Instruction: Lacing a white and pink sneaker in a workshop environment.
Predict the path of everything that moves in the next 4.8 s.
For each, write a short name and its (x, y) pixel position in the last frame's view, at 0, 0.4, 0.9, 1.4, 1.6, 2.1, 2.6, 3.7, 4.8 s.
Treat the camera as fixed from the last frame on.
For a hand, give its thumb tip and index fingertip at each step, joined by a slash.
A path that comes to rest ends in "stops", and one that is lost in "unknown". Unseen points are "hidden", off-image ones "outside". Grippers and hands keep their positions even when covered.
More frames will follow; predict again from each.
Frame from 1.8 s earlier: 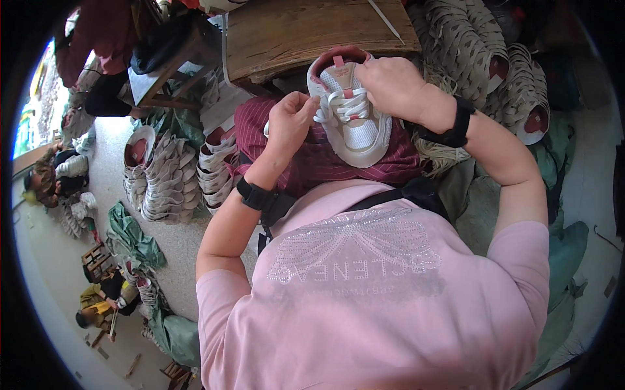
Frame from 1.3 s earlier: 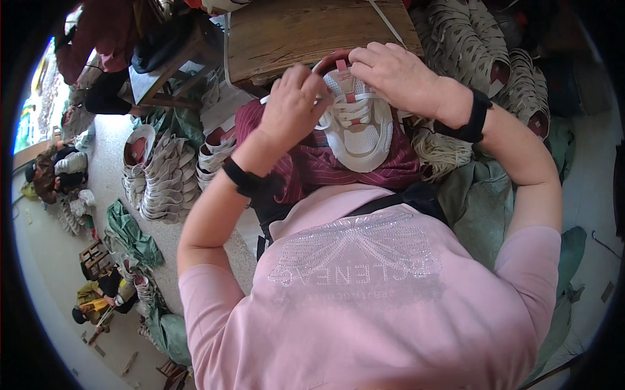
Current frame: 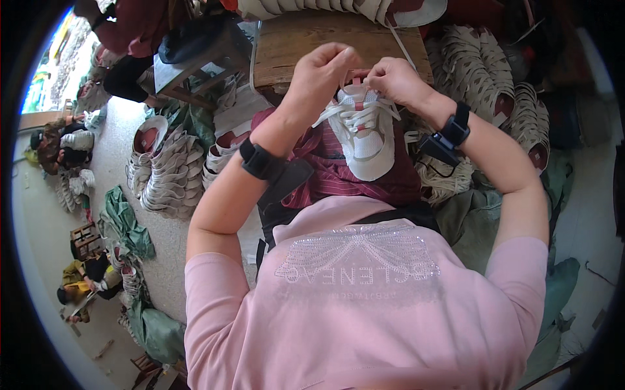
white shoelace: (355, 114) (365, 113) (338, 101) (316, 86) (326, 84) (359, 110) (357, 115) stops
left hand: (357, 56)/(364, 63) (375, 81)/(385, 91) (289, 5)/(318, 1) (273, 22)/(299, 14) (262, 35)/(279, 21) (228, 100)/(232, 85) (311, 95)/(316, 95) (337, 105)/(335, 100) (370, 96)/(371, 90)
right hand: (368, 82)/(370, 85) (364, 71)/(361, 79) (356, 92)/(348, 87) (319, 100)/(313, 81) (332, 95)/(321, 99) (442, 53)/(428, 54) (391, 105)/(394, 116) (382, 110)/(384, 105) (385, 106)/(385, 93)

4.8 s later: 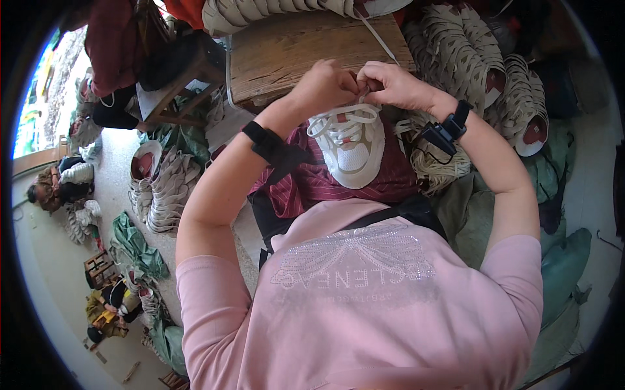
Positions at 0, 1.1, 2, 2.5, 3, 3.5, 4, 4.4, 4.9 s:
white and pink sneaker upper: hidden hidden hidden hidden (189, 122) (175, 73) (321, 44) (342, 51) (320, 89)
white shoelace: (344, 119) (357, 121) (363, 130) (359, 129) (348, 120) (336, 131) stops
left hand: (350, 94)/(351, 89) (263, 139)/(265, 138) (288, 149)/(290, 144) (271, 150)/(273, 145) (183, 139)/(182, 129) (176, 98)/(175, 93) (245, 116)/(229, 103) (214, 145)/(208, 143) (266, 243)/(268, 239)
right hand: (367, 103)/(365, 90) (378, 102)/(377, 92) (377, 112)/(377, 99) (375, 112)/(373, 99) (367, 105)/(366, 92) (306, 88)/(297, 57) (344, 43)/(331, 31) (374, 42)/(361, 28) (354, 62)/(336, 57)

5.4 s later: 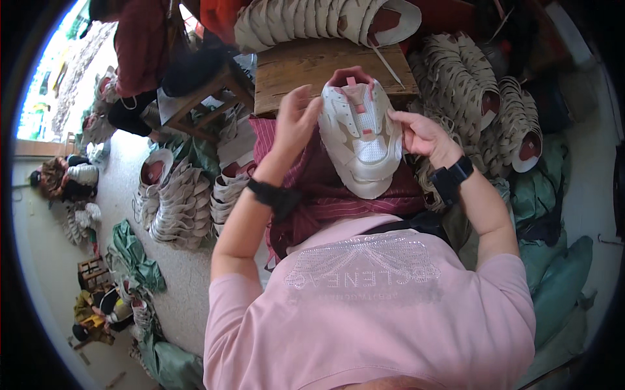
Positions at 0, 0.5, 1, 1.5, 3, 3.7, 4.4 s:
white and pink sneaker upper: (369, 185) (375, 187) (372, 188) (372, 143) (378, 187) hidden hidden
white and pink sneaker upper: (359, 125) (367, 127) (368, 131) (408, 70) (367, 126) (370, 143) (359, 144)
left hand: (317, 102)/(308, 90) (350, 104)/(336, 90) (352, 100)/(339, 93) (327, 95)/(349, 91) (311, 88)/(319, 91) (358, 117)/(344, 97) (342, 119)/(334, 109)
right hand: (391, 110)/(379, 112) (369, 75)/(362, 73) (374, 87)/(362, 94) (446, 63)/(448, 52) (370, 79)/(369, 86) (366, 94)/(373, 103) (393, 112)/(383, 123)

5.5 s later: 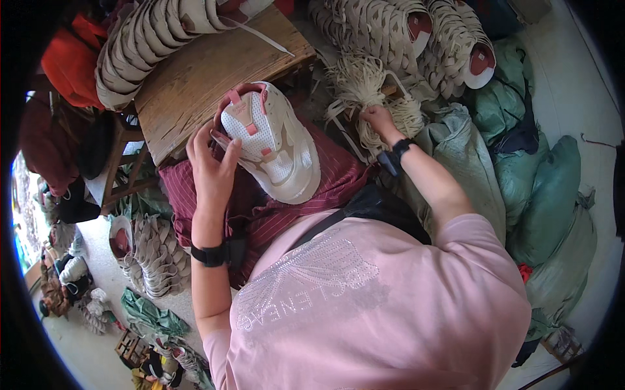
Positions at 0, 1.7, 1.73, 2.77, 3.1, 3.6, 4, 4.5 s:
white shoelace: (359, 115) (286, 142) (286, 143) (291, 144) (292, 137) (288, 137) (280, 142) (290, 138)
left hand: (233, 139)/(217, 123) (271, 160)/(268, 146) (271, 160)/(269, 146) (272, 159)/(270, 147) (277, 163)/(270, 147) stops
right hand: (361, 114)/(362, 118) (291, 139)/(285, 136) (291, 140)/(285, 136) (287, 144)/(289, 142) (284, 143)/(285, 139) stops

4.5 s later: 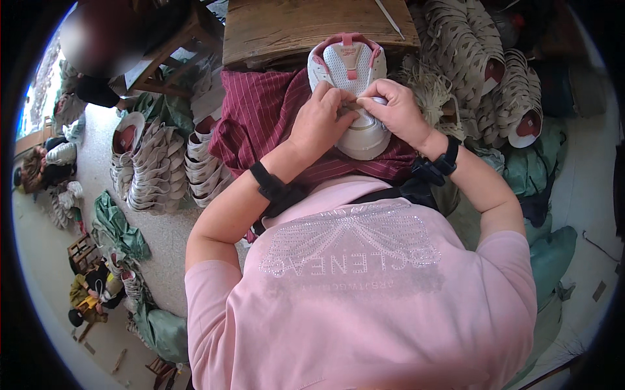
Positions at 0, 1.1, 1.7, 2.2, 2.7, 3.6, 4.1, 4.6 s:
white shoelace: (373, 100) (376, 100) (374, 92) (373, 98) (368, 96) (331, 101) (342, 100) (349, 98)
left hand: (353, 117)/(349, 100) (354, 116)/(349, 98) (354, 115)/(350, 96) (355, 117)/(349, 98) (354, 117)/(348, 98) (124, 183)/(128, 185) (152, 192)/(154, 192) (164, 120)/(163, 110)
right hand: (364, 101)/(365, 98) (373, 100)/(376, 95) (368, 94)/(370, 89) (367, 98)/(372, 93) (362, 97)/(362, 93) (393, 110)/(394, 106) (478, 115)/(475, 108) (473, 124)/(470, 124)

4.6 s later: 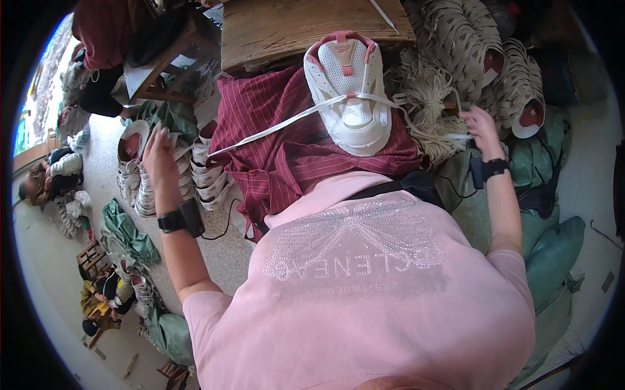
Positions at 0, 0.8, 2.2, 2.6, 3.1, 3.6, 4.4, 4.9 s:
white and pink sneaker upper: (349, 94) (345, 91) (344, 95) (351, 94) (360, 94) (363, 85) (366, 90) (365, 90)
white shoelace: (347, 97) (335, 99) (354, 98) (252, 114) (250, 120) (248, 115) (244, 122) (248, 124)
left hand: (165, 135)/(163, 125) (326, 104)/(324, 112) (330, 102)/(322, 95) (353, 72)/(348, 69) (367, 85)/(367, 79) (375, 81)/(371, 75) (348, 58)/(345, 55) (348, 73)/(350, 64)
right hand: (474, 113)/(470, 113) (367, 90)/(370, 89) (375, 98)/(360, 83) (370, 98)/(346, 72) (381, 99)/(370, 82) (385, 95)/(361, 74) (371, 78)/(375, 76) (369, 92)/(368, 103)

